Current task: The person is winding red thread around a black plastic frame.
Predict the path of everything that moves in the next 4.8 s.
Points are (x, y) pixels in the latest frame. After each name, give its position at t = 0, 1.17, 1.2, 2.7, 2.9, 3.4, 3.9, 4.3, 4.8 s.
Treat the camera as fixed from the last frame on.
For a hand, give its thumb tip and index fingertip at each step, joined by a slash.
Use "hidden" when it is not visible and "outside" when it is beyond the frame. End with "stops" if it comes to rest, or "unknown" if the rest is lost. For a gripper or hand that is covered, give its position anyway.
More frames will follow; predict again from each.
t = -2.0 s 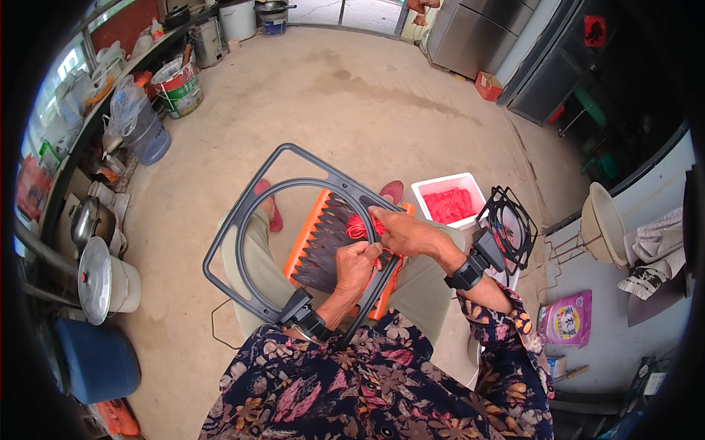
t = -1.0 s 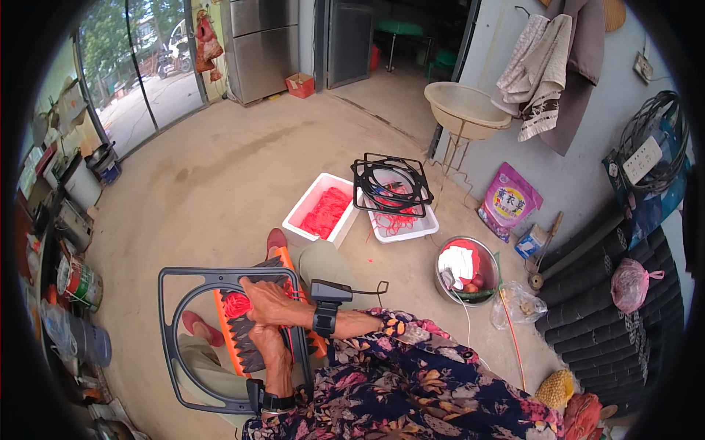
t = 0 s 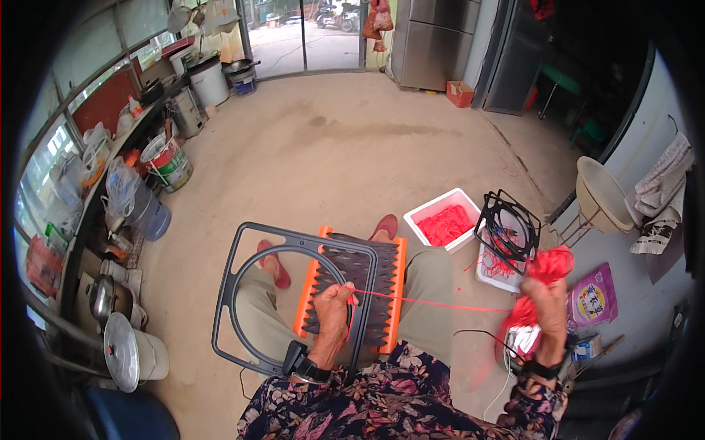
black plastic frame: (293, 305) (304, 297) (306, 297) (293, 304) (300, 298) (306, 300) (304, 303) (307, 301) (322, 309)
red thread bundle: (542, 284) (385, 271) (384, 272) (533, 276) (557, 291) (411, 281) (354, 278) (328, 318) (325, 339)
left hand: (351, 284)/(353, 293) (380, 294)/(383, 307) (385, 293)/(388, 307) (354, 291)/(358, 297) (362, 294)/(365, 292) (377, 301)/(380, 306) (375, 303)/(377, 309) (375, 300)/(380, 307) (383, 301)/(382, 301)
right hand: (526, 281)/(528, 272) (398, 279)/(399, 269) (395, 280)/(398, 271) (534, 260)/(530, 272) (558, 276)/(553, 285) (424, 276)/(423, 259) (379, 290)/(370, 278) (350, 300)/(360, 278) (334, 330)/(324, 322)

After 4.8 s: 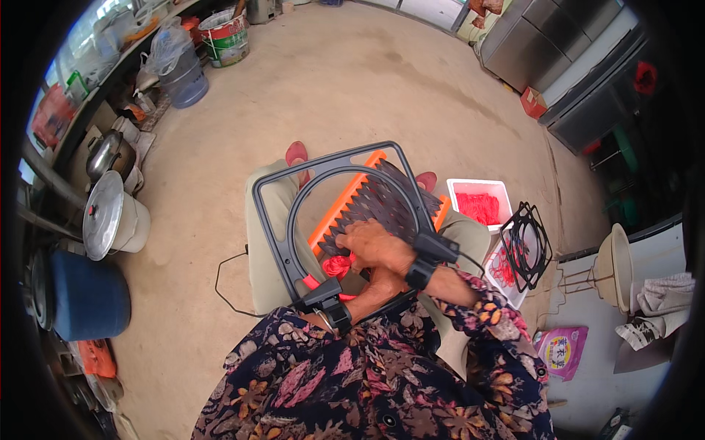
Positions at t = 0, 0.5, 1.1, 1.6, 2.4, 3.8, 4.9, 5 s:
black plastic frame: (345, 233) (334, 224) (342, 215) (335, 219) (325, 232) (325, 230) (314, 227) (317, 226)
red thread bundle: (338, 265) (535, 203) (542, 289) (401, 239) (360, 226) hidden (373, 209) (392, 206)
left hand: (409, 251)/(406, 251) (405, 251)/(402, 258) (404, 244)/(404, 249) (406, 255)/(405, 259) (394, 259)/(393, 265) (385, 258)/(384, 261) (385, 254)/(381, 258) (385, 253)/(380, 256)
right hand: (352, 260)/(345, 248) (541, 183)/(528, 182) (547, 281)/(543, 284) (417, 250)/(420, 246) (373, 237)/(378, 226) (397, 252)/(400, 247) (380, 219)/(377, 215) (400, 209)/(392, 208)

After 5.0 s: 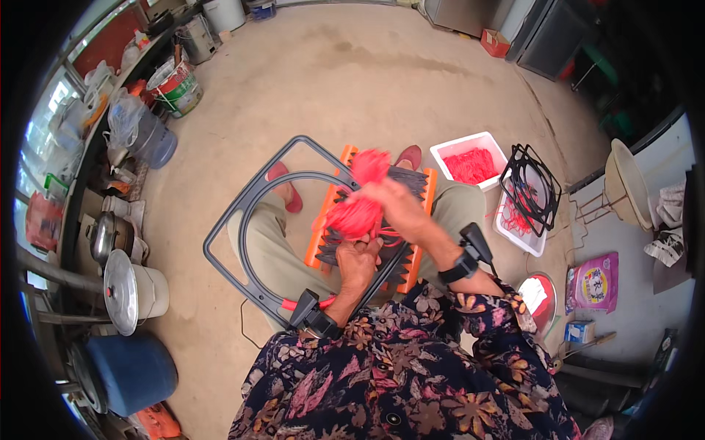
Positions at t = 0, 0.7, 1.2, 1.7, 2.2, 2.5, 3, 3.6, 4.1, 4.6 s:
red thread bundle: (362, 195) (481, 221) (366, 228) (347, 217) (337, 202) (470, 205) (459, 223) (370, 233) (364, 232) (339, 216)
left hand: (380, 240)/(376, 245) (383, 242)/(389, 246) (380, 240)/(382, 250) (372, 242)/(374, 251) (378, 238)/(375, 246) (363, 235)/(359, 233) (373, 240)/(382, 244) (380, 244)/(384, 251) stops
right hand: (371, 195)/(364, 196) (481, 223)/(476, 211) (387, 234)/(380, 217) (361, 229)/(359, 207) (344, 194)/(342, 180) (475, 189)/(460, 168) (462, 225)/(463, 214) (384, 235)/(387, 229) (379, 233)/(369, 212) (343, 223)/(345, 210)

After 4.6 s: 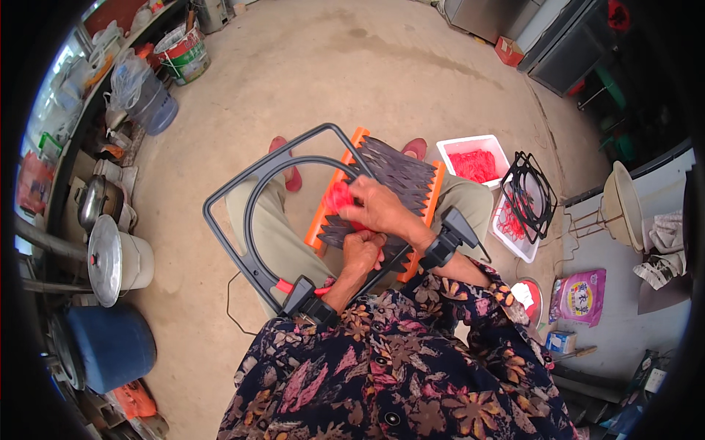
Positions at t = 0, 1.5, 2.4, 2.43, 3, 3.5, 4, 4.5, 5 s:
black plastic frame: (308, 222) (317, 202) (321, 210) (321, 212) (324, 218) (320, 214) (324, 214) (313, 202) (310, 218)
red thread bundle: (344, 202) (455, 222) (413, 232) (413, 233) (416, 237) (414, 259) (418, 259) (490, 239) (428, 249)
left hand: (384, 237)/(384, 244) (372, 186)/(383, 192) (372, 185)/(380, 192) (373, 186)/(380, 193) (377, 201)/(385, 206) (373, 194)/(383, 199) (375, 196)/(388, 203) (373, 199)/(380, 208) (384, 238)/(385, 248)
right hand: (347, 211)/(351, 197) (451, 211)/(444, 206) (380, 231)/(376, 225) (380, 233)/(377, 227) (384, 232)/(382, 232) (398, 248)/(402, 241) (400, 249)/(403, 244) (494, 224)/(482, 233) (435, 249)/(428, 232)

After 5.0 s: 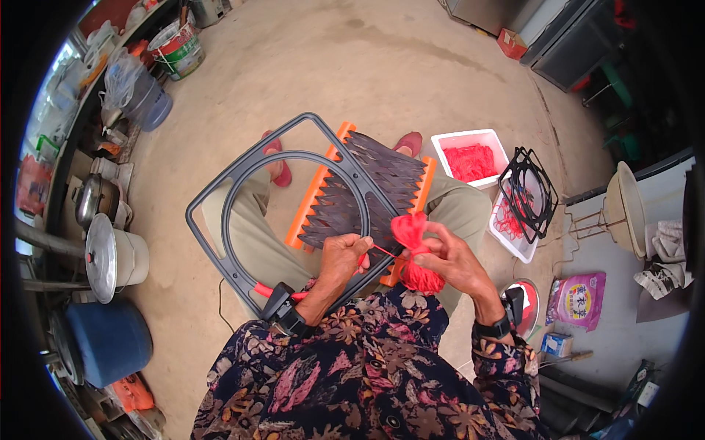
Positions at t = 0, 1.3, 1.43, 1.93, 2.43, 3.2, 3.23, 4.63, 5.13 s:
black plastic frame: (295, 217) (279, 216) (271, 221) (301, 214) (303, 219) (306, 232) (307, 232) (299, 220) (298, 225)
red thread bundle: (415, 252) (514, 244) (538, 254) (483, 232) (368, 222) (349, 211) (350, 213) (499, 241) (366, 225)
left hand: (371, 239)/(373, 248) (337, 216)/(337, 222) (325, 212)/(328, 217) (370, 235)/(366, 241) (377, 237)/(374, 244) (375, 242)/(370, 250) (375, 243)/(370, 251) (362, 235)/(362, 239) (371, 240)/(370, 243)
right hand: (423, 253)/(417, 234) (540, 249)/(533, 237) (556, 257)/(551, 249) (496, 231)/(485, 221) (387, 231)/(387, 214) (357, 225)/(361, 211) (357, 227)/(360, 213) (505, 237)/(505, 225) (384, 226)/(379, 216)

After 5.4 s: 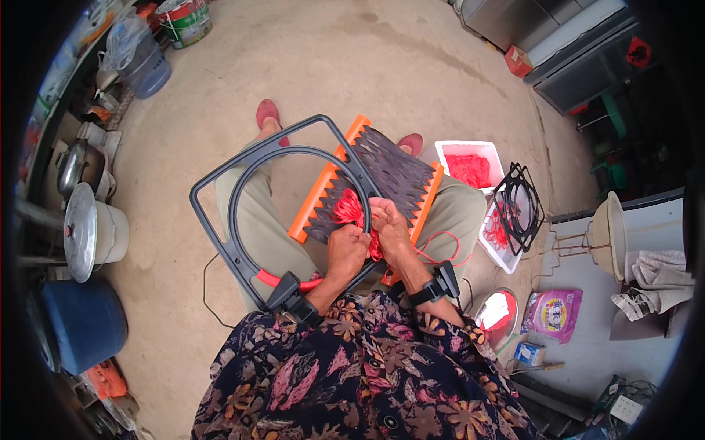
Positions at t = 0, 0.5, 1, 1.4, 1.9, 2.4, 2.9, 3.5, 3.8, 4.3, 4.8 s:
red thread bundle: (357, 218) (341, 209) (518, 209) (570, 304) (528, 285) (384, 249) (415, 254) (357, 210) (349, 204) (325, 199) (575, 288)
left hand: (368, 235)/(367, 239) (362, 239)/(359, 239) (356, 229)/(350, 232) (353, 226)/(349, 221) (350, 222)/(352, 226) (357, 228)/(359, 234) (362, 233)/(365, 237) (370, 233)/(368, 245) (369, 237)/(365, 246) (379, 247)/(372, 256) (361, 229)/(359, 237)
right hand: (375, 220)/(373, 199) (348, 223)/(351, 206) (523, 183)/(509, 187) (574, 301)/(572, 298) (540, 270)/(532, 268) (377, 248)/(376, 245) (410, 249)/(417, 243) (382, 231)/(382, 218) (375, 228)/(373, 205) (341, 203)/(343, 195) (587, 276)/(584, 266)

